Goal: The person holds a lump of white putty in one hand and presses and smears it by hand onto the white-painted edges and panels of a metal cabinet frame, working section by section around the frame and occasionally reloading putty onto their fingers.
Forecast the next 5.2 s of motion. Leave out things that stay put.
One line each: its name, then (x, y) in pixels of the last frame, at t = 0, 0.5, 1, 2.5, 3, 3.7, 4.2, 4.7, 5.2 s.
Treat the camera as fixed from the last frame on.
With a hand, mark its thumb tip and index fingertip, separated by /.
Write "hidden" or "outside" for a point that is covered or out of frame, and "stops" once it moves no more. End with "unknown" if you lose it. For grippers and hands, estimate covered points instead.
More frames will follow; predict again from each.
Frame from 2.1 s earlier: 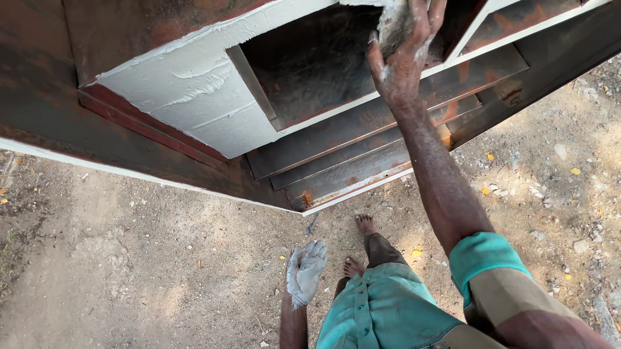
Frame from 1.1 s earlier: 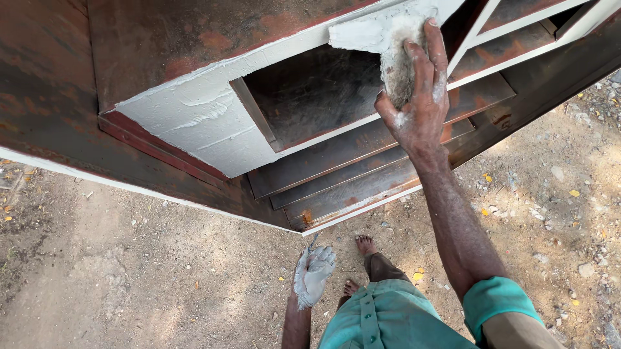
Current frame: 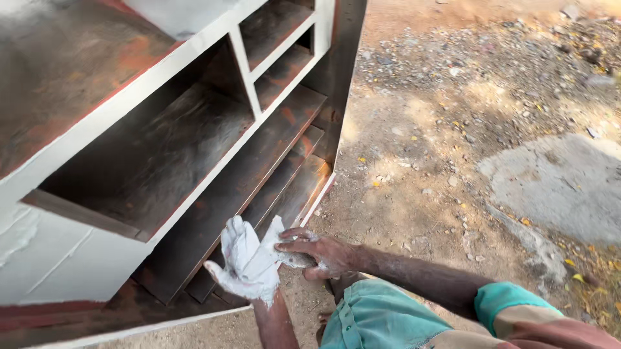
wide putty scraper: (278, 252) (307, 238) (243, 78) (219, 73) (261, 56) (254, 45) (252, 49) (281, 49) (276, 38)
lump of white putty: (250, 266) (254, 233) (273, 291) (274, 303) (272, 301) (280, 279) (287, 276) (288, 271) (293, 270)
left hand: (202, 267)/(233, 228) (217, 210)/(255, 194) (245, 275)/(259, 258) (247, 289)/(260, 271) (247, 286)/(260, 269) (256, 264)/(269, 252) (259, 262)/(272, 255) (263, 257)/(276, 243) (268, 253)/(281, 241)
right hand: (307, 271)/(279, 241) (320, 241)/(299, 227) (253, 112)/(250, 71) (235, 108)/(227, 65) (264, 87)/(272, 50) (264, 82)/(263, 40) (262, 88)/(263, 47) (282, 86)/(286, 47) (274, 65)/(282, 28)

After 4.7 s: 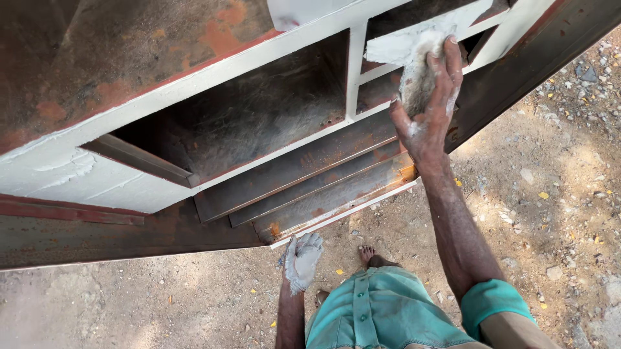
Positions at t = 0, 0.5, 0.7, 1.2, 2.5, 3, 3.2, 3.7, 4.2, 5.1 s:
wide putty scraper: (422, 54) (428, 32) (440, 31) (447, 32) (443, 50) (366, 198) (387, 211) outside (341, 42) (200, 191)
lump of white putty: (305, 263) (309, 264) (312, 256) (318, 252) (330, 230) (353, 180) (352, 202) (330, 226) (320, 258) (248, 286)
left hand: (292, 236)/(310, 230) (297, 236)/(316, 230) (301, 228)/(317, 225) (308, 223)/(327, 218) (314, 205)/(327, 193) (321, 169)/(355, 148) (313, 185)/(340, 156) (301, 205)/(325, 185) (290, 243)/(305, 221) (203, 305)/(210, 253)
right hand: (397, 98)/(429, 59) (406, 63)/(442, 25) (419, 73)/(455, 33) (422, 75)/(454, 30) (424, 90)/(457, 45) (389, 231)/(377, 193) (410, 245)/(390, 205) (570, 39)/outside (410, 68)/(357, 37) (236, 205)/(188, 194)

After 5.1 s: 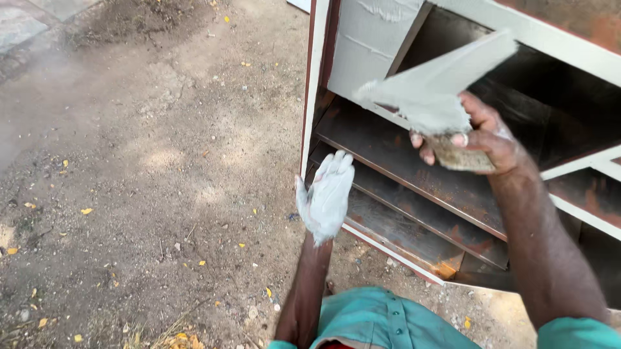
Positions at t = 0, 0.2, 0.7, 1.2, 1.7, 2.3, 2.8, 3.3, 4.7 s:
wide putty scraper: (439, 109) (439, 203) (414, 258) outside outside outside outside outside outside
lump of white putty: (329, 201) (380, 208) (420, 225) (376, 239) (355, 242) (366, 243) (372, 241) (371, 243) (393, 247)
left hand: (295, 177)/(331, 155) (344, 166)/(402, 157) (427, 186)/(449, 215) (392, 212)/(404, 226) (366, 216)/(379, 227) (377, 216)/(387, 226) (383, 215)/(396, 226) (382, 216)/(393, 228) (404, 221)/(416, 232)
right hand: (451, 141)/(420, 103) (469, 221)/(433, 202) (419, 296)/(421, 264) outside outside outside outside outside outside

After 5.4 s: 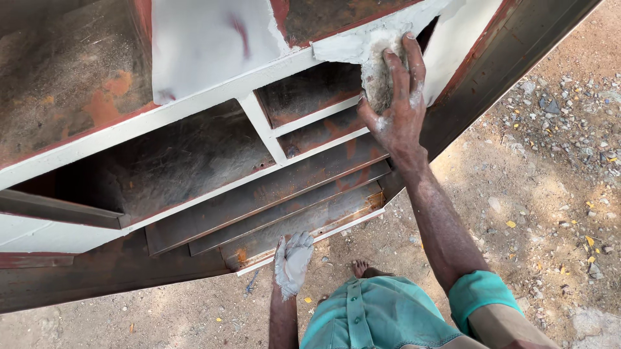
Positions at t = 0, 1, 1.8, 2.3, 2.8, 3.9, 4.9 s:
wide putty scraper: (376, 54) (338, 247) (476, 29) (261, 129) (325, 201) (223, 238) (216, 225)
lump of white putty: (295, 265) (324, 225) (304, 264) (293, 261) (261, 289) outside outside
left hand: (280, 240)/(299, 232) (288, 205)/(319, 177) (274, 247)/(294, 228) (256, 254)/(274, 221) (208, 297)/(231, 242) outside outside
right hand: (367, 97)/(388, 54) (359, 286)/(338, 243) (514, 83)/(501, 17) (323, 147)/(268, 120) (348, 199)/(320, 203) (228, 252)/(228, 226) (222, 238)/(218, 219)

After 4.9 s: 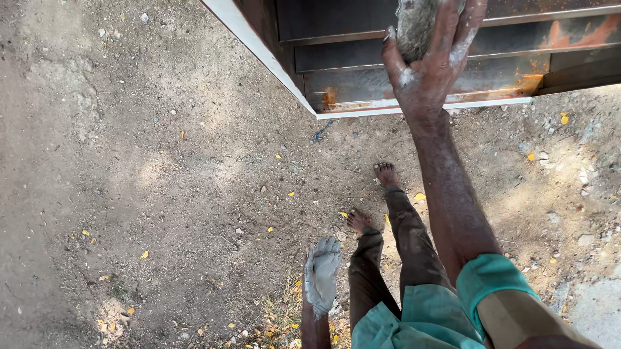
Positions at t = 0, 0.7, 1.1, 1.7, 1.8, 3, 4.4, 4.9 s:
wide putty scraper: (417, 19) (417, 3) outside outside outside outside outside outside
lump of white putty: (324, 275) (325, 270) (327, 271) (325, 264) (326, 264) (331, 255) (338, 241) (347, 233)
left hand: (307, 252)/(323, 238) (309, 247)/(325, 234) (312, 246)/(326, 234) (312, 240)/(329, 229) (312, 240)/(329, 228) (318, 230)/(335, 220) (329, 213)/(348, 208) (336, 204)/(352, 192)
right hand: (398, 51)/(447, 4) (396, 48)/outside (388, 38)/outside (444, 19)/outside (439, 22)/outside (437, 40)/outside (492, 39)/outside (489, 38)/outside

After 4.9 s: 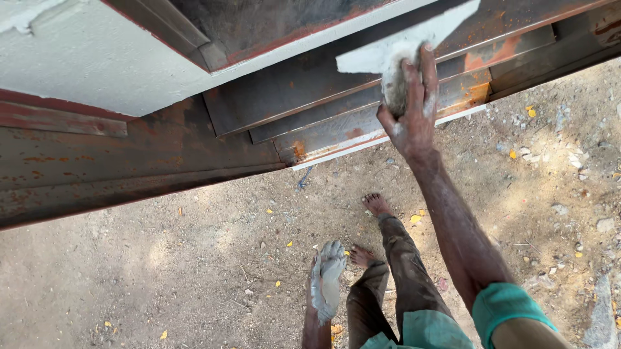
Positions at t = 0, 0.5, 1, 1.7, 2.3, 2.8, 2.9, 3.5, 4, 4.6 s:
wide putty scraper: (401, 58) (376, 241) (489, 42) (468, 32) (463, 44) (455, 23) (443, 43) (488, 8) outside outside
lump of white putty: (330, 282) (351, 191) (325, 263) (335, 274) (335, 274) (336, 274) (336, 272) (342, 269) (345, 264) (348, 262)
left hand: (312, 257)/(329, 239) (324, 165)/(361, 170) (316, 234)/(328, 227) (327, 247)/(340, 241) (326, 248)/(339, 241) (327, 247)/(339, 242) (327, 246)/(341, 240) (337, 234)/(349, 232) (341, 233)/(353, 232) (343, 232)/(355, 231)
right hand: (388, 92)/(411, 50) (400, 266)/(373, 233) (468, 88)/(519, 33) (450, 81)/(499, 35) (442, 83)/(481, 38) (437, 69)/(475, 30) (433, 79)/(468, 39) (465, 45)/(516, 6) (490, 47)/outside (484, 52)/(543, 5)

